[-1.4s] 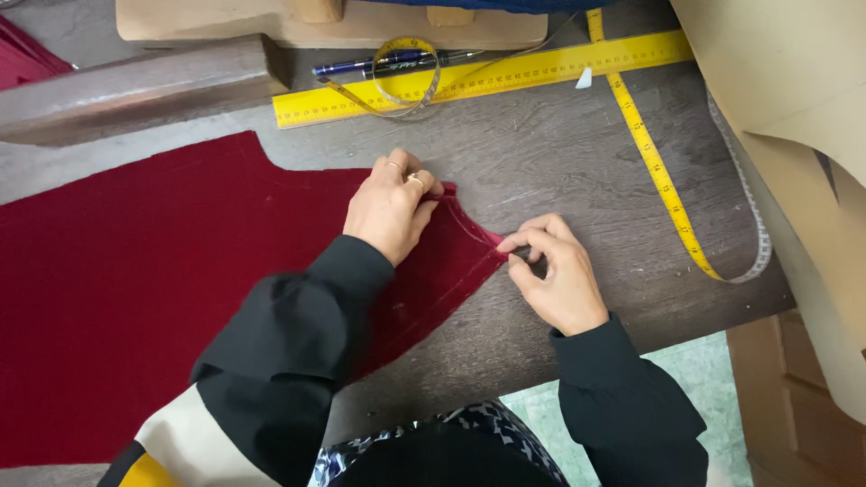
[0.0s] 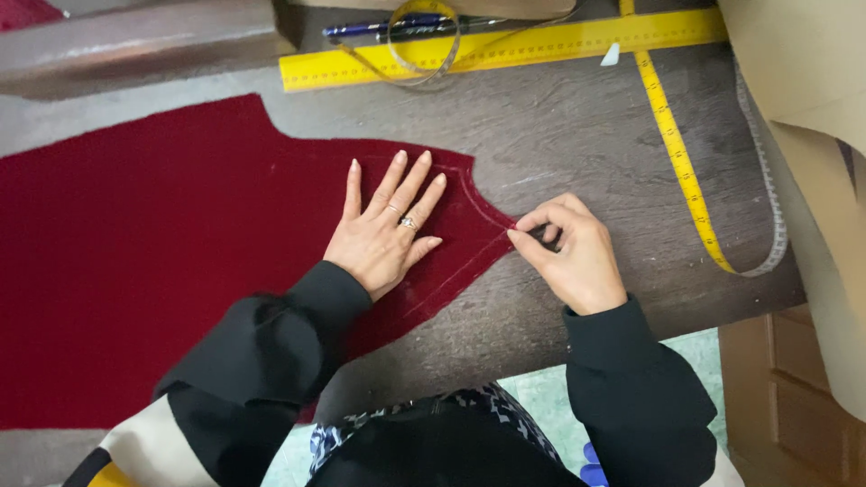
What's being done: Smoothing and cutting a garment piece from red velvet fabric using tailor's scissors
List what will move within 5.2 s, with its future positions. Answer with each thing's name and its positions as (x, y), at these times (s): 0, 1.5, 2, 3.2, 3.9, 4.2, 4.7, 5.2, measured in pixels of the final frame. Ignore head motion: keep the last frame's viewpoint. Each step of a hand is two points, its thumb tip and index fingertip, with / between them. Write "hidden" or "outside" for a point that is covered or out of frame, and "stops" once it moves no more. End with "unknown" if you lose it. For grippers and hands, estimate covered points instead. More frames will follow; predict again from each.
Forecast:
red velvet garment piece: (183, 250) (209, 278) (202, 274) (232, 261) (233, 262) (232, 262) (206, 262) (206, 262)
left hand: (442, 240)/(447, 179) (415, 342)/(431, 293) (403, 339)/(412, 291) (294, 413)/(280, 405) (289, 405)/(277, 404) (289, 410)/(277, 409) (308, 394)/(319, 380) (304, 393)/(315, 367)
right hand: (514, 240)/(518, 229) (556, 184)/(541, 193) (531, 226)/(526, 213) (373, 316)/(359, 314) (370, 320)/(358, 316) (368, 321)/(356, 318) (378, 336)/(363, 340) (417, 316)/(405, 314)

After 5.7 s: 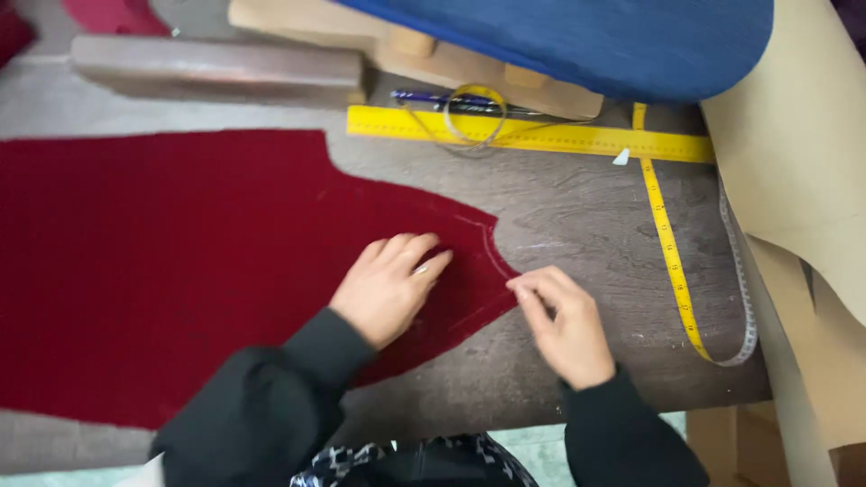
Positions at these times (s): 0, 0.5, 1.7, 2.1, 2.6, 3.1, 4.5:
left hand: (428, 284)/(446, 255) (462, 247)/(479, 234) (309, 229)/(278, 166) (287, 291)/(246, 235) (58, 365)/outside (82, 377)/(13, 343) (230, 475)/(236, 449)
right hand: (519, 290)/(507, 290) (529, 293)/(518, 286) (423, 280)/(446, 219) (406, 293)/(425, 232) (368, 336)/(378, 274) (333, 361)/(328, 304) (380, 396)/(359, 359)

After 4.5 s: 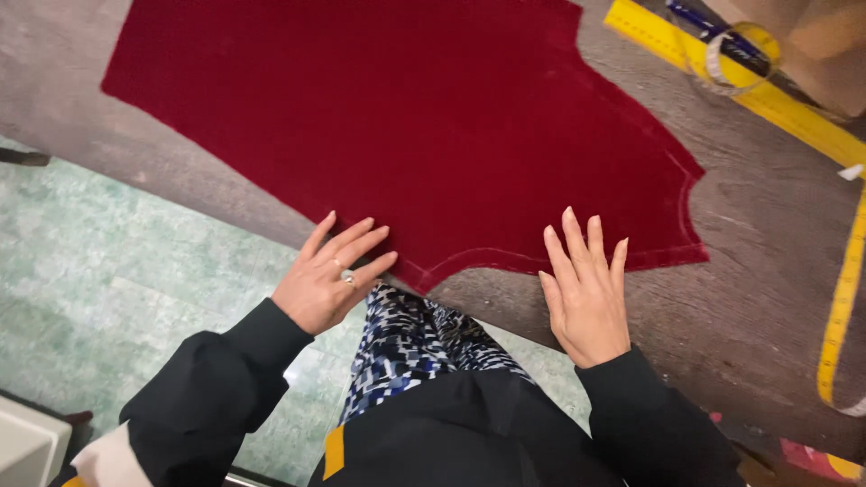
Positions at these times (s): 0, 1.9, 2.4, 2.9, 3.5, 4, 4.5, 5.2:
left hand: (380, 279)/(400, 258) (429, 228)/(420, 229) (325, 229)/(326, 243) (8, 262)/(26, 271) outside unknown
right hand: (542, 274)/(542, 230) (681, 186)/(669, 229) unknown

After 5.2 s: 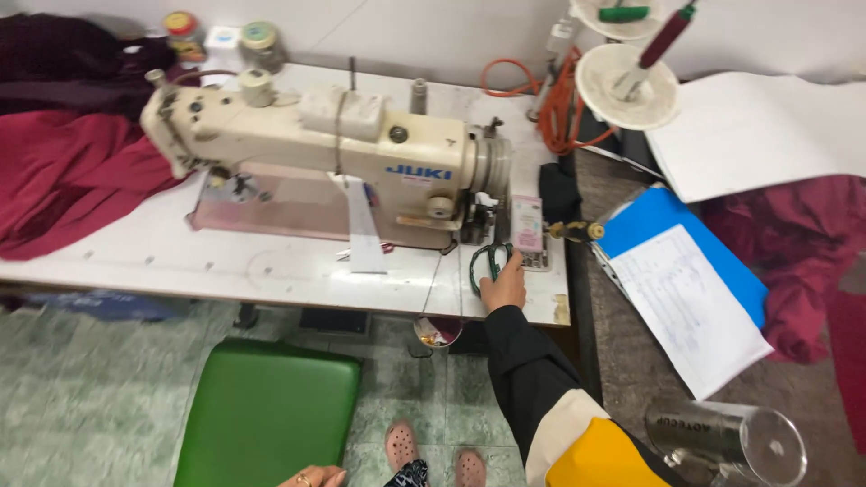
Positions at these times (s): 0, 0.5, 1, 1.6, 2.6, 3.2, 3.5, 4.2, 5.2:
green-handled tailor's scissors: (492, 241) (543, 284) outside outside outside outside outside outside outside
left hand: (342, 478)/(347, 469) (416, 451)/(414, 455) outside outside outside outside outside outside outside
right hand: (488, 278)/(516, 251) (533, 344)/(557, 310) outside outside outside outside outside outside outside

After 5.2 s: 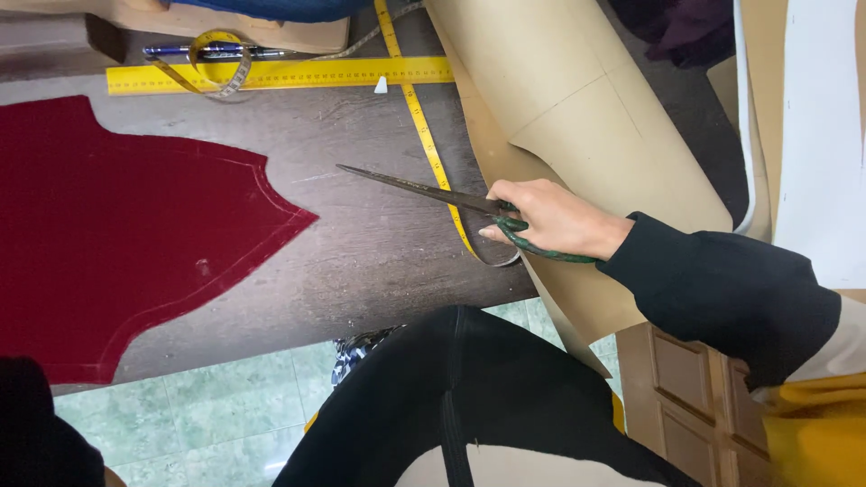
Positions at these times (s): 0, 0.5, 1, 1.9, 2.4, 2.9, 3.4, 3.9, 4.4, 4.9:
green-handled tailor's scissors: (474, 203) (472, 198) (469, 179) (405, 163) (406, 137) (422, 130) (418, 128) (415, 133) (401, 137) (399, 138)
left hand: (141, 95)/(151, 96) (178, 78)/(187, 82) outside (231, 320)/(230, 307) (290, 246)/(285, 252) (306, 222)/(289, 231) (291, 224)/(288, 229) (301, 249)/(305, 249) (297, 232)/(312, 230) (302, 233)/(314, 233)
right hand: (487, 236)/(490, 208) (487, 229)/(489, 204) (477, 212)/(481, 189) (416, 182)/(427, 164) (423, 150)/(437, 127) (435, 143)/(447, 128) (433, 139)/(443, 126) (437, 121)/(421, 133) (418, 133)/(404, 137) (413, 140)/(397, 134)

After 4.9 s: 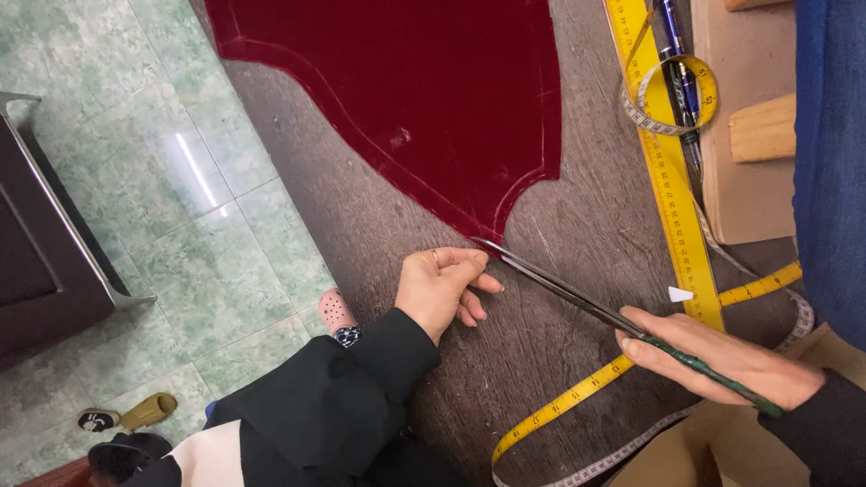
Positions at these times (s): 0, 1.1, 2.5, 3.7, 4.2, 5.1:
green-handled tailor's scissors: (622, 325) (620, 326) (607, 320) (591, 315) stops
left hand: (484, 255)/(485, 262) (491, 253)/(488, 264) (492, 259)/(492, 266) (492, 261)/(491, 269) (491, 262)/(491, 270) (464, 240)/(460, 250)
right hand: (632, 355)/(623, 313) (630, 369)/(620, 313) (612, 358)/(603, 311) (576, 329)/(611, 348) (576, 332)/(606, 342) (585, 341)/(593, 314)

